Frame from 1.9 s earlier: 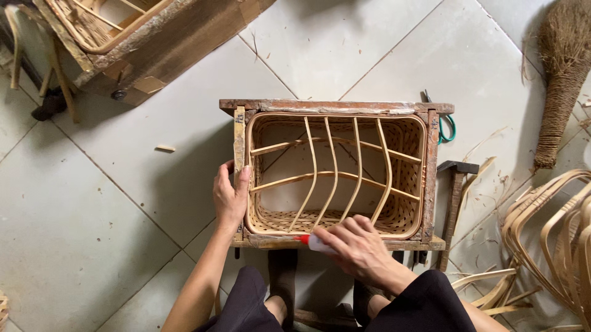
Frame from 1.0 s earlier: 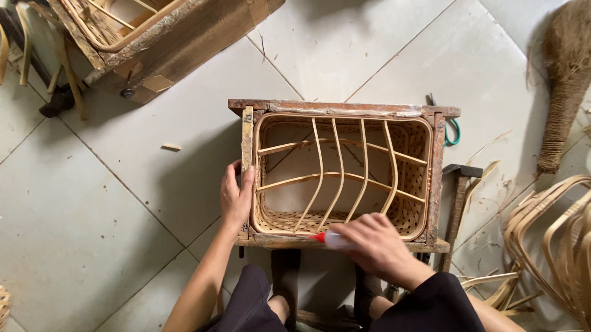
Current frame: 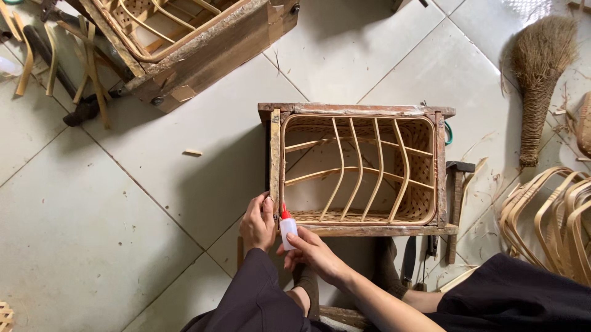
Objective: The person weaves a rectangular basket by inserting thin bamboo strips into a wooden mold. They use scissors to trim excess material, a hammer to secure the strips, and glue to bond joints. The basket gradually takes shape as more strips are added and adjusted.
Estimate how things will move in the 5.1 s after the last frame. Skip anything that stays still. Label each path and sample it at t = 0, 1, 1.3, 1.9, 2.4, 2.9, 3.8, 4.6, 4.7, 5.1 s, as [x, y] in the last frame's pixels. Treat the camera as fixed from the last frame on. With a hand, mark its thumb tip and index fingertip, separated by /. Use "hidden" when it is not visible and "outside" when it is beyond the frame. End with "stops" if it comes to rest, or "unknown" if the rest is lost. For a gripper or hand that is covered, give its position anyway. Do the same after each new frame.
small white glue bottle with red nozzle: [288, 230] [295, 247] [292, 210] [287, 203] [288, 213] [288, 219] [287, 170] [289, 184] [289, 185] [286, 179]
right hand: [291, 233]/[282, 235] [299, 247]/[291, 251] [296, 213]/[286, 216] [291, 203]/[280, 209] [293, 215]/[281, 219] [293, 220]/[283, 225] [291, 170]/[283, 178] [293, 184]/[282, 192] [293, 186]/[283, 193] [291, 180]/[281, 188]

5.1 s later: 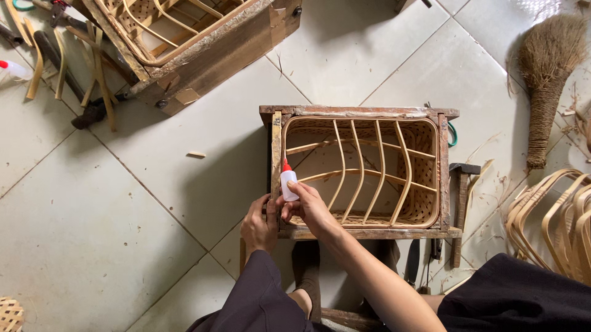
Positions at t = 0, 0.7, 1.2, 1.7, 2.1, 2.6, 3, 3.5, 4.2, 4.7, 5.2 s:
small white glue bottle with red nozzle: [288, 182] [332, 145] [348, 122] [340, 119] [339, 118] [356, 116] [358, 119] [370, 117] [389, 119] [391, 123] [409, 122]
left hand: [270, 201]/[267, 197] [271, 201]/[268, 195] [263, 209]/[261, 205] [263, 210]/[261, 206] [263, 211]/[261, 208] [262, 212]/[261, 210] [262, 212]/[261, 210] [261, 212]/[260, 209] [258, 215]/[256, 212] stops
right hand: [293, 183]/[283, 190] [339, 161]/[337, 151] [354, 133]/[346, 107] [348, 129]/[337, 105] [352, 126]/[337, 105] [368, 128]/[352, 103] [375, 127]/[353, 105] [387, 126]/[365, 105] [397, 130]/[385, 110] [405, 134]/[387, 112] [425, 129]/[405, 111]

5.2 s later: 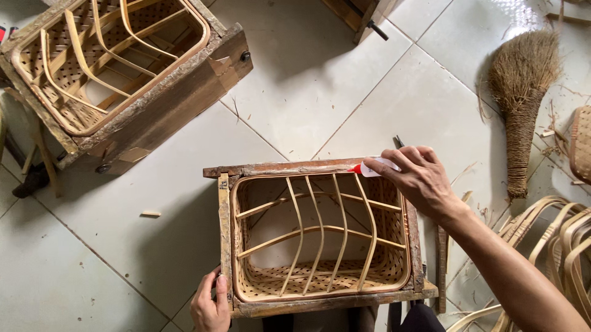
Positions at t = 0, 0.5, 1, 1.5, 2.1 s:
small white glue bottle with red nozzle: [372, 168] [387, 167] [393, 169] [401, 171] [411, 170]
right hand: [391, 174]/[366, 158] [410, 173]/[383, 159] [417, 173]/[388, 161] [419, 177]/[398, 162] [427, 178]/[407, 162]

